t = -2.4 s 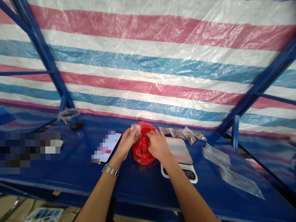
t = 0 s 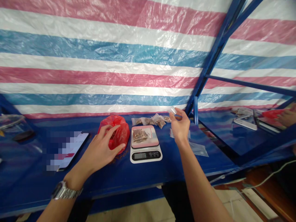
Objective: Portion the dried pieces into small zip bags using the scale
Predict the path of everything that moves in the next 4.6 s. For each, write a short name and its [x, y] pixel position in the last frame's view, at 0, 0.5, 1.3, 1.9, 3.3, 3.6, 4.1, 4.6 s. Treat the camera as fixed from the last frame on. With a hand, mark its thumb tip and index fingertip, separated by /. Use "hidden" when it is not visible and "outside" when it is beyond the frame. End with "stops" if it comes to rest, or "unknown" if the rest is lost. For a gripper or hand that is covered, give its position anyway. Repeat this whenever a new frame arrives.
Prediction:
small zip bag of dried pieces: [141, 134] [141, 134] [141, 134] [140, 126] [94, 114] [133, 116] [144, 134] [141, 134]
small empty clear zip bag: [173, 111] [171, 116] [168, 121] [164, 110] [164, 112] [169, 113] [174, 118] [168, 117]
left hand: [121, 144]/[119, 129] [100, 151]/[115, 144] [114, 145]/[118, 129] [140, 131]/[140, 129] [100, 117]/[100, 112] [133, 122]/[133, 114] [147, 139]/[148, 123] [125, 134]/[129, 124]
right hand: [170, 112]/[174, 109] [169, 117]/[174, 113] [168, 125]/[169, 118] [163, 114]/[166, 108] [163, 115]/[166, 110] [168, 116]/[172, 111] [174, 120]/[176, 116] [168, 119]/[171, 116]

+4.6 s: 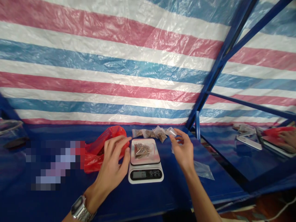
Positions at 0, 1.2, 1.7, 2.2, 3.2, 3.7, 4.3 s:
small zip bag of dried pieces: [143, 150] [146, 147] [83, 133] [101, 145] [95, 140] [96, 133] [149, 148]
small empty clear zip bag: [171, 132] [166, 125] [124, 132] [134, 132] [148, 130] [153, 129] [169, 128]
left hand: [126, 149]/[131, 139] [151, 149]/[148, 144] [89, 134]/[92, 131] [101, 148]/[105, 144] [95, 142]/[100, 137] [98, 129]/[100, 126] [149, 149]/[153, 140]
right hand: [171, 134]/[174, 130] [167, 127]/[169, 123] [127, 136]/[127, 127] [135, 136]/[135, 128] [148, 134]/[148, 127] [153, 133]/[153, 126] [169, 130]/[170, 125]

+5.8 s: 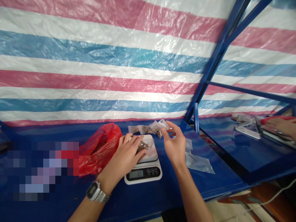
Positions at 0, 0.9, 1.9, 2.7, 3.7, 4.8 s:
small zip bag of dried pieces: [144, 146] [96, 140] [95, 142] [90, 133] [138, 149] [146, 147]
small empty clear zip bag: [163, 125] [151, 125] [159, 125] [161, 125] [167, 126] [159, 125]
left hand: [145, 149]/[145, 140] [94, 142]/[99, 140] [95, 141]/[100, 134] [90, 131]/[91, 121] [118, 153]/[129, 134] [147, 152]/[150, 146]
right hand: [163, 128]/[165, 122] [151, 129]/[154, 122] [158, 129]/[161, 123] [161, 129]/[164, 123] [167, 130]/[169, 124] [159, 129]/[160, 123]

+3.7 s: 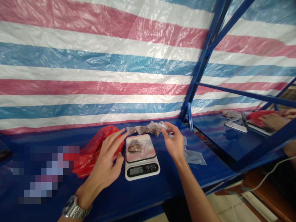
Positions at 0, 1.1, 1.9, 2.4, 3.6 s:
small zip bag of dried pieces: [137, 147] [144, 145] [132, 153] [138, 151] [145, 160]
small empty clear zip bag: [163, 125] [156, 124] [160, 141] hidden hidden
left hand: [119, 152]/[128, 134] [145, 150]/[148, 144] [130, 141]/[136, 143] [135, 141]/[136, 143] [146, 150]/[145, 152]
right hand: [163, 129]/[165, 123] [156, 128]/[157, 122] [162, 145]/[159, 140] [143, 142]/[141, 144] [151, 146]/[150, 149]

